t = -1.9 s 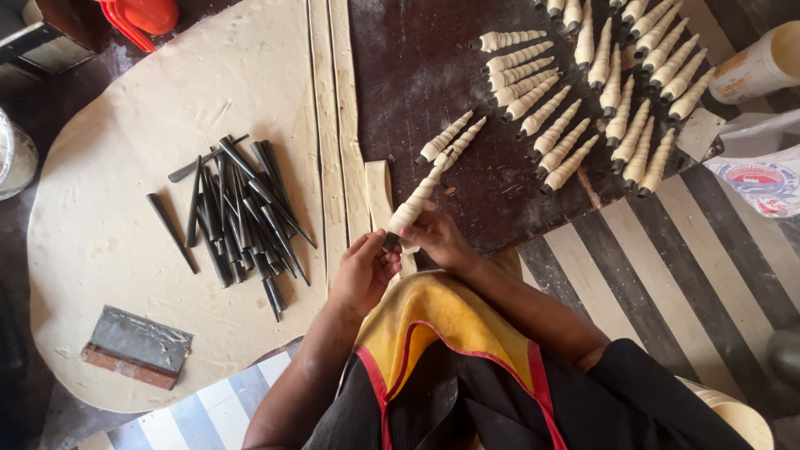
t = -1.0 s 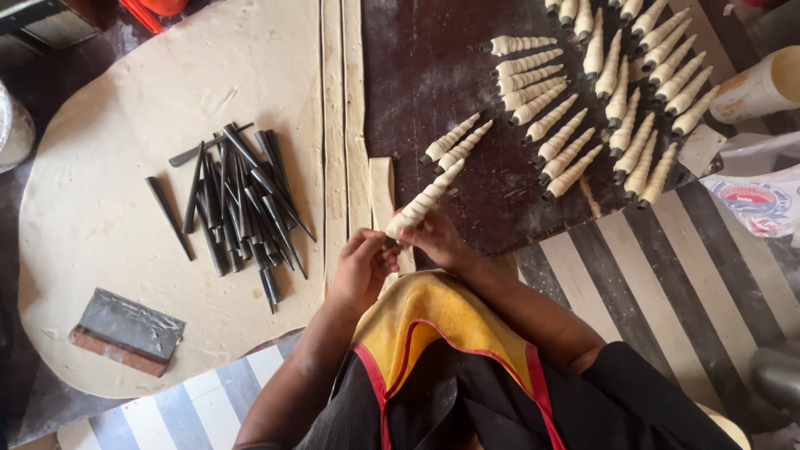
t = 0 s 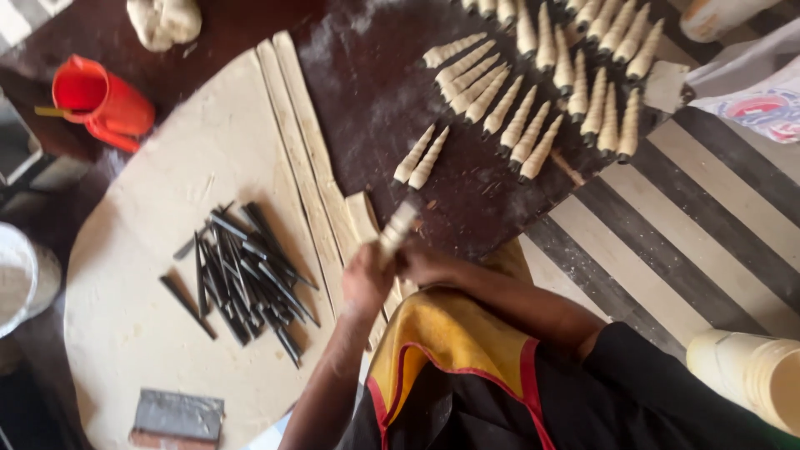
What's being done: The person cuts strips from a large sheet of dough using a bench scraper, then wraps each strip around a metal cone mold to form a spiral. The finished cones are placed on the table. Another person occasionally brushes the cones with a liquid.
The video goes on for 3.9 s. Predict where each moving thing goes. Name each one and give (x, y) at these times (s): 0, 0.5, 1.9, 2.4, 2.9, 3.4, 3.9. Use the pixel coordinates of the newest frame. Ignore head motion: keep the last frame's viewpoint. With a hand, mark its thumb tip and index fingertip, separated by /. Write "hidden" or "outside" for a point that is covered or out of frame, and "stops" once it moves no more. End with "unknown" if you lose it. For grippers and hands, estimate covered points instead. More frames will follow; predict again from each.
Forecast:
dough-wrapped cone mold: (395, 233) (395, 208) (396, 139) stops
dark metal cone mold: hidden hidden hidden (230, 222) (309, 261) (377, 260) (370, 256)
long dough strip: (362, 221) (363, 206) (379, 246) (369, 243) (372, 235) (365, 233) (368, 222)
left hand: (387, 253)/(370, 240) (399, 229)/(386, 215) (289, 276)/(281, 268) (254, 235)/(247, 230) (315, 273)/(315, 250) (359, 280)/(361, 272) (362, 275)/(355, 263)
right hand: (389, 270)/(386, 264) (395, 243)/(385, 241) (408, 223)/(406, 220) (392, 224)/(381, 224) (395, 240)/(390, 228) (395, 248)/(379, 210) (386, 226)/(381, 207)

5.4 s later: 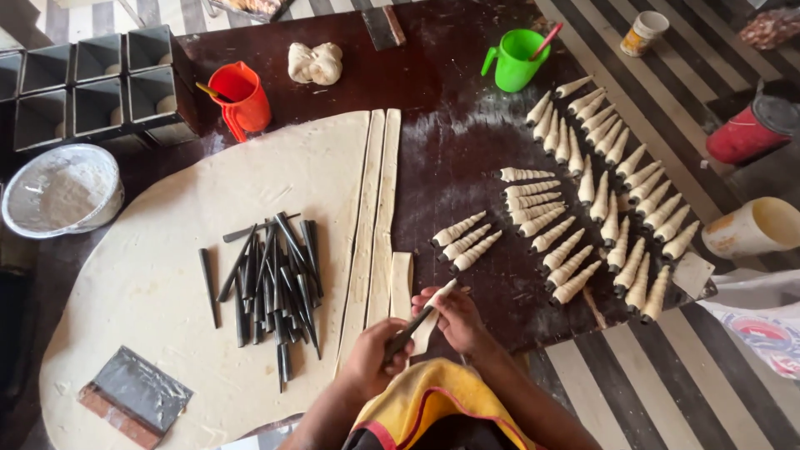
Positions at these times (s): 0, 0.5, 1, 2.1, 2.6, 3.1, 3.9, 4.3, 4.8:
dark metal cone mold: (419, 319) (425, 309) (423, 306) (432, 299) (442, 300) (436, 298) (427, 288) (433, 285) (438, 283)
left hand: (403, 330)/(404, 326) (393, 314)/(399, 316) (383, 324)/(392, 325) (386, 321)/(388, 320) stops
right hand: (439, 300)/(426, 294) (437, 304)/(428, 295) (425, 318)/(419, 309) (413, 317)/(406, 305) (410, 323)/(404, 307) (409, 323)/(405, 307) (402, 321)/(396, 306) stops

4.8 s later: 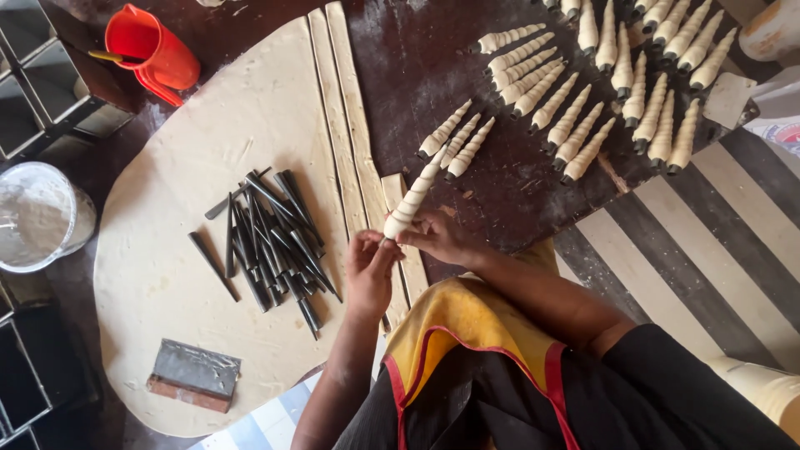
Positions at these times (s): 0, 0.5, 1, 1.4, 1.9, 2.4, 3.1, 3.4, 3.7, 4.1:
dark metal cone mold: (412, 200) (410, 203) (382, 218) (381, 206) (444, 180) (465, 77) (444, 73) stops
dark metal cone mold: (291, 198) (291, 198) (291, 198) (291, 198) (291, 198) (291, 198) (291, 198) (291, 198) (318, 202) (352, 207)
long dough strip: (394, 198) (396, 199) (397, 204) (398, 210) (393, 187) (426, 210) (430, 187) (427, 198) (435, 198) (432, 205)
left hand: (385, 242)/(382, 238) (380, 245)/(377, 244) (390, 237)/(374, 228) (371, 221)/(358, 219) (428, 213)/(407, 192) (447, 108)/(445, 88) (334, 209)/(330, 202) (307, 159)/(286, 143) (294, 142)/(265, 124) (357, 201)/(358, 185)
right hand: (399, 241)/(388, 223) (398, 243)/(390, 233) (386, 260)/(381, 246) (394, 253)/(384, 238) (419, 223)/(411, 223) (441, 220)/(438, 202) (443, 177)/(438, 167) (437, 181)/(426, 179) (452, 173)/(438, 168) (447, 181)/(437, 182)

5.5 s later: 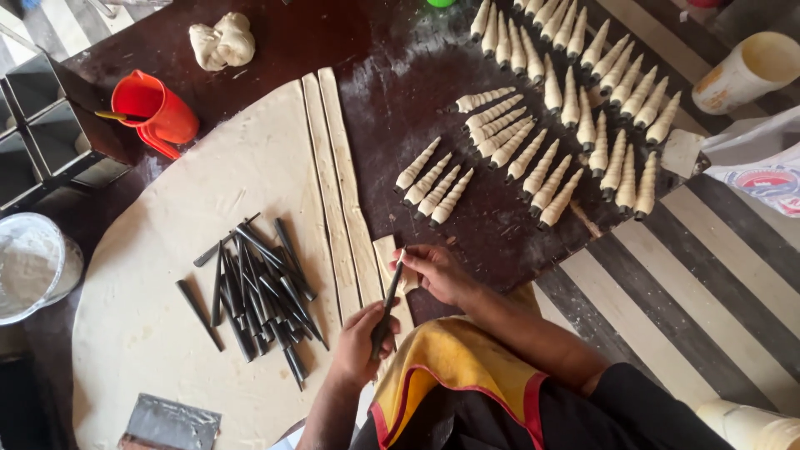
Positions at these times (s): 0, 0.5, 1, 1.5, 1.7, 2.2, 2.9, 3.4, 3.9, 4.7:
dark metal cone mold: (389, 304) (396, 271) (405, 256) (402, 259) (403, 264) (403, 265) (412, 259) stops
left hand: (378, 307)/(400, 303) (393, 296)/(396, 290) unknown
right hand: (407, 255)/(394, 255) (413, 244)/(401, 242) (413, 239)/(403, 237) (413, 247)/(400, 242) (414, 248)/(400, 244) (411, 254)/(397, 250) (417, 252)/(406, 248) (416, 250)/(407, 243) (413, 259)/(406, 249) (408, 269)/(401, 255)

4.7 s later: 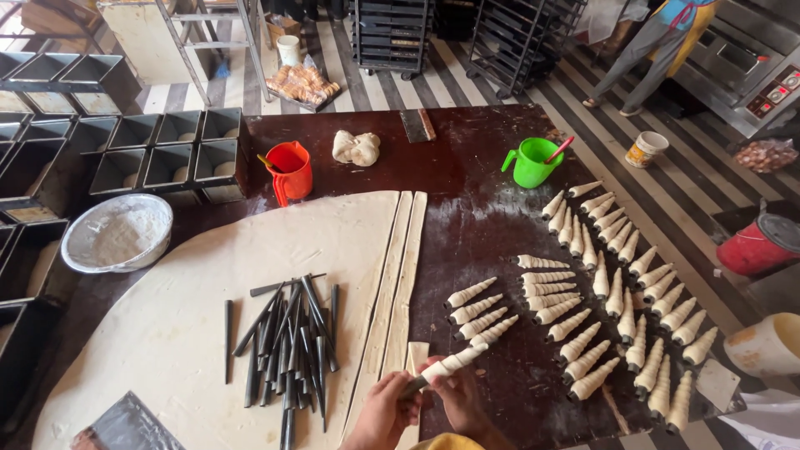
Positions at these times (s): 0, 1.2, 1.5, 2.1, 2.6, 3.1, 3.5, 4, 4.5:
dark metal cone mold: (445, 368) (442, 361) (442, 361) (445, 363) (436, 364) (445, 370) (446, 376) (409, 349) (452, 353)
long dough strip: (418, 359) (412, 373) (411, 400) (409, 410) (401, 431) (403, 436) (408, 429) (413, 423) (410, 422)
left hand: (406, 375)/(416, 379) (406, 378)/(405, 381) (404, 381)/(404, 384) (405, 381)/(410, 385) (405, 396)/(401, 390) (399, 407)/(399, 407) (425, 418)/(413, 380) (391, 380)/(383, 374) (438, 391)/(432, 370)
right hand: (433, 375)/(430, 361) (424, 382)/(415, 370) (424, 383)/(416, 369) (424, 385)/(414, 373) (414, 398)/(408, 384) (419, 411)/(414, 393) (406, 427)/(403, 411) (407, 427)/(399, 429) (426, 405)/(422, 397)

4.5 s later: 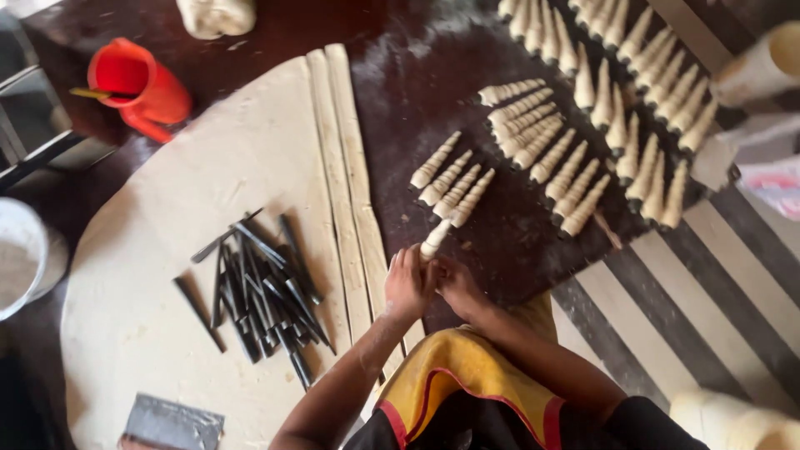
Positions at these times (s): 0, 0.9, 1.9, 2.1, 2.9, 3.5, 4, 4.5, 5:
dark metal cone mold: (434, 241) (442, 185) stops
dark metal cone mold: (260, 249) (260, 249) (341, 285) (381, 290) (397, 310) (383, 295) (381, 308) (385, 295) (387, 301)
long dough strip: (419, 296) (414, 296) (414, 262) (411, 268) (404, 283) (407, 272) (407, 282) (410, 281) (414, 279)
left hand: (435, 262)/(422, 244) (348, 250)/(338, 237) (341, 297)/(343, 270) (372, 312)/(368, 288) (387, 322)/(390, 312) (381, 319)/(375, 298) (367, 317)/(380, 310) (378, 317)/(375, 301) (385, 317)/(380, 301)
right hand: (429, 270)/(422, 264) (423, 296)/(423, 287) (419, 251)/(410, 244) (413, 256)/(403, 254) (410, 261)/(399, 252) (417, 256)/(400, 253) (407, 269)/(396, 270) (414, 264)/(404, 258) (414, 257)/(409, 258)

